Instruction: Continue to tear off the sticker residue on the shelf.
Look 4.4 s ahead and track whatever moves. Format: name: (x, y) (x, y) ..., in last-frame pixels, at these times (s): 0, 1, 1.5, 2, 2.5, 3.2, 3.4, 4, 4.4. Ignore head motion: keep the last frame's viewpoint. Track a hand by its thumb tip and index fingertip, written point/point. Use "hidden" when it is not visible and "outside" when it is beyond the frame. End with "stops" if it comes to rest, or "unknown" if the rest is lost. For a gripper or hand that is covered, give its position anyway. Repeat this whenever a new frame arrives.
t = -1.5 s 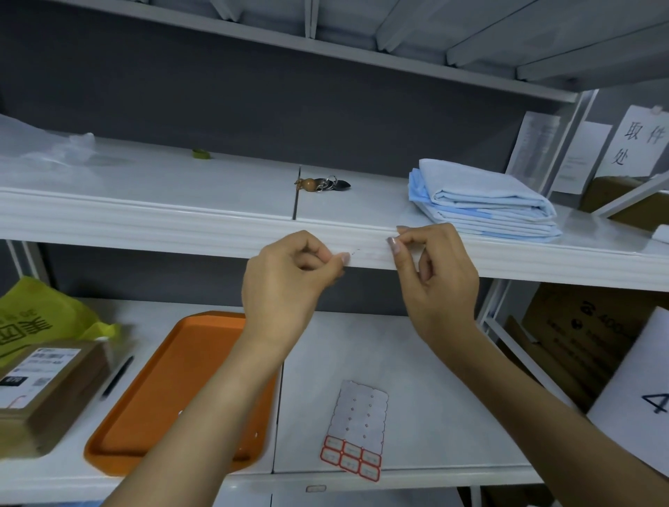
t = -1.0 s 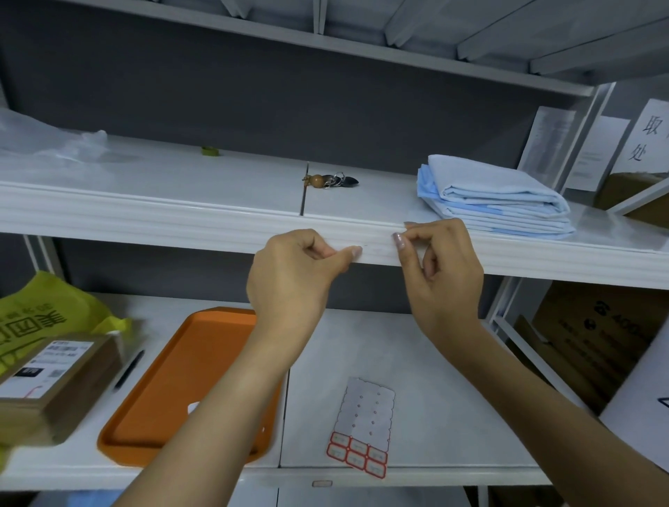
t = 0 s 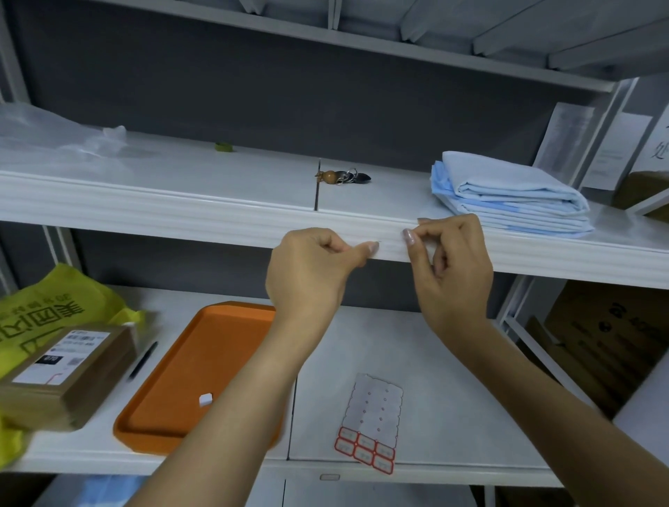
left hand: (376, 234)/(359, 258) (394, 234)/(375, 265) (387, 238)/(378, 261) (376, 243)/(374, 261) (376, 243)/(375, 257) (390, 237)/(379, 260) (381, 241)/(375, 259) (377, 242)/(371, 260) (382, 243)/(374, 261)

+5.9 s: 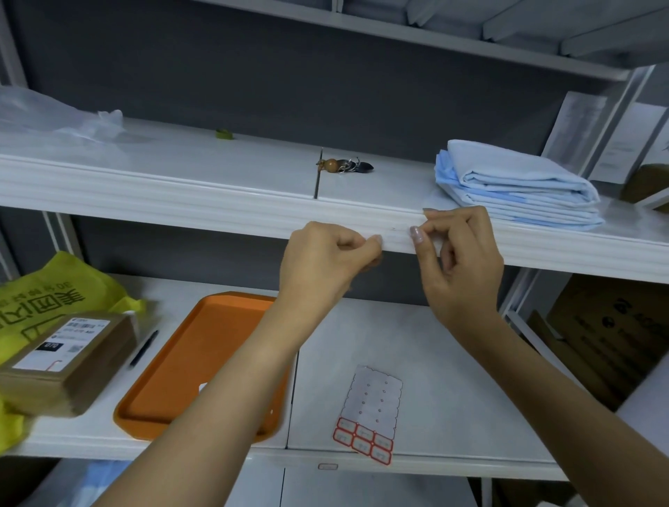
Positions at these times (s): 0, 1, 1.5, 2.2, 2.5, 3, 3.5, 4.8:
white and red sticker residue: (380, 239) (389, 235) (395, 235) (392, 238) (373, 240) (389, 237) stops
left hand: (378, 236)/(377, 255) (385, 229)/(376, 250) (392, 223)/(372, 254) (385, 231)/(371, 261) (368, 239)/(369, 257) (385, 231)/(376, 256) (396, 227)/(377, 258) (389, 233)/(378, 264)

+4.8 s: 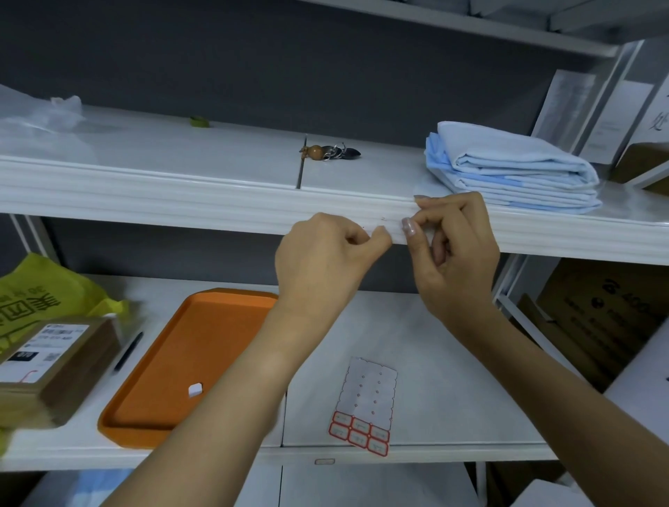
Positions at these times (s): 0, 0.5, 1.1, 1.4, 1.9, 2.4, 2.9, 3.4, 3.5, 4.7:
white and red sticker residue: (385, 229) (374, 241) (370, 260) (343, 270) (344, 262) (354, 252) (360, 249) (355, 253) (357, 257) (364, 260)
left hand: (379, 223)/(368, 257) (369, 238)/(375, 253) (367, 258)/(379, 272) (343, 270)/(354, 272) (345, 260)/(348, 270) (357, 248)/(363, 263) (359, 252)/(380, 255) (367, 258)/(379, 265) (368, 260)/(378, 264) (365, 255)/(360, 258)
right hand: (414, 217)/(419, 225) (417, 218)/(418, 220) (373, 266)/(374, 258) (346, 279)/(355, 258) (365, 225)/(385, 188) (401, 213)/(403, 190) (373, 237)/(369, 230) (382, 255)/(357, 261) (385, 252)/(360, 254) (381, 229)/(393, 184)

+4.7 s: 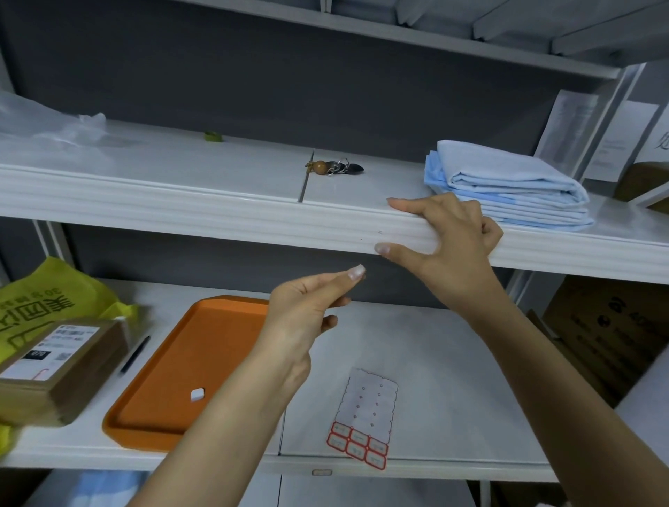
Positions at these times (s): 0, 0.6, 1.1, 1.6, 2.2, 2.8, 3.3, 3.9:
white and red sticker residue: (361, 271) (372, 271) (362, 272) (360, 271) (383, 275) (363, 267) (351, 265) (341, 257)
left hand: (361, 266)/(358, 269) (373, 266)/(375, 282) (367, 267)/(371, 281) (356, 256)/(369, 268) (383, 267)/(385, 279) (362, 260)/(370, 280) (349, 258)/(352, 280) (338, 249)/(346, 268)
right hand: (378, 241)/(390, 199) (366, 272)/(390, 198) (377, 228)/(389, 202) (380, 255)/(391, 199) (373, 278)/(387, 201) (374, 275)/(389, 201) (376, 235)/(389, 204) (375, 237)/(389, 207)

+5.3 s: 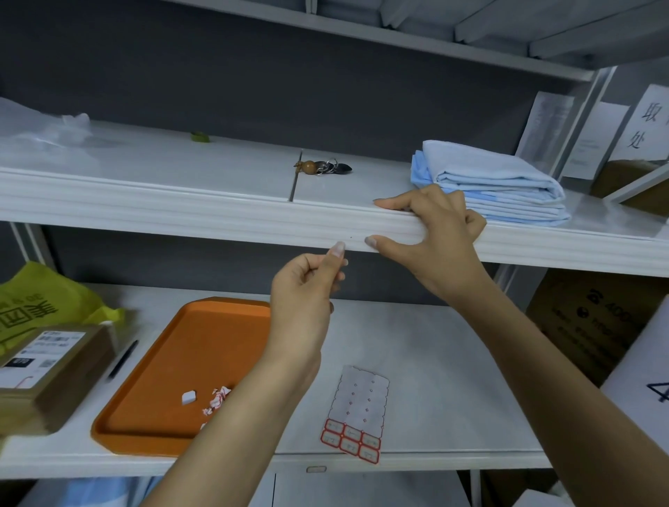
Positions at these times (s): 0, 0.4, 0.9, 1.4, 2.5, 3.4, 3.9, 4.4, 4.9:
white and red sticker residue: (341, 249) (340, 250) (337, 249) (337, 251) (346, 253) (353, 269) (348, 265) (367, 255) (366, 256)
left hand: (338, 243)/(347, 262) (336, 243)/(346, 263) (333, 243)/(344, 262) (334, 245)/(345, 263) (344, 248)/(355, 262) (348, 258)/(357, 269) (350, 260)/(366, 268) (368, 255)/(386, 259) (367, 253)/(386, 259)
right hand: (369, 234)/(376, 205) (372, 233)/(376, 205) (370, 232)/(375, 205) (370, 231)/(376, 204) (354, 228)/(379, 203) (362, 229)/(379, 205) (378, 234)/(377, 203) (376, 237)/(375, 201) (390, 239)/(378, 196)

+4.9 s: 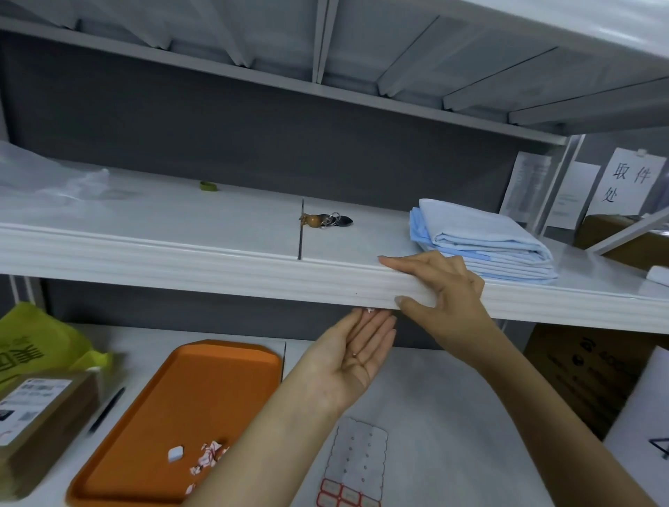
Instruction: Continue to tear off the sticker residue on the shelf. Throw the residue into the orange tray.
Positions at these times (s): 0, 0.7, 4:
white and red sticker residue: (370, 310) (355, 339) (211, 453)
left hand: (371, 308)/(389, 314) (354, 347)/(364, 348) (181, 433)/(196, 433)
right hand: (394, 295)/(383, 257) (352, 339)/(356, 293) outside/(323, 470)

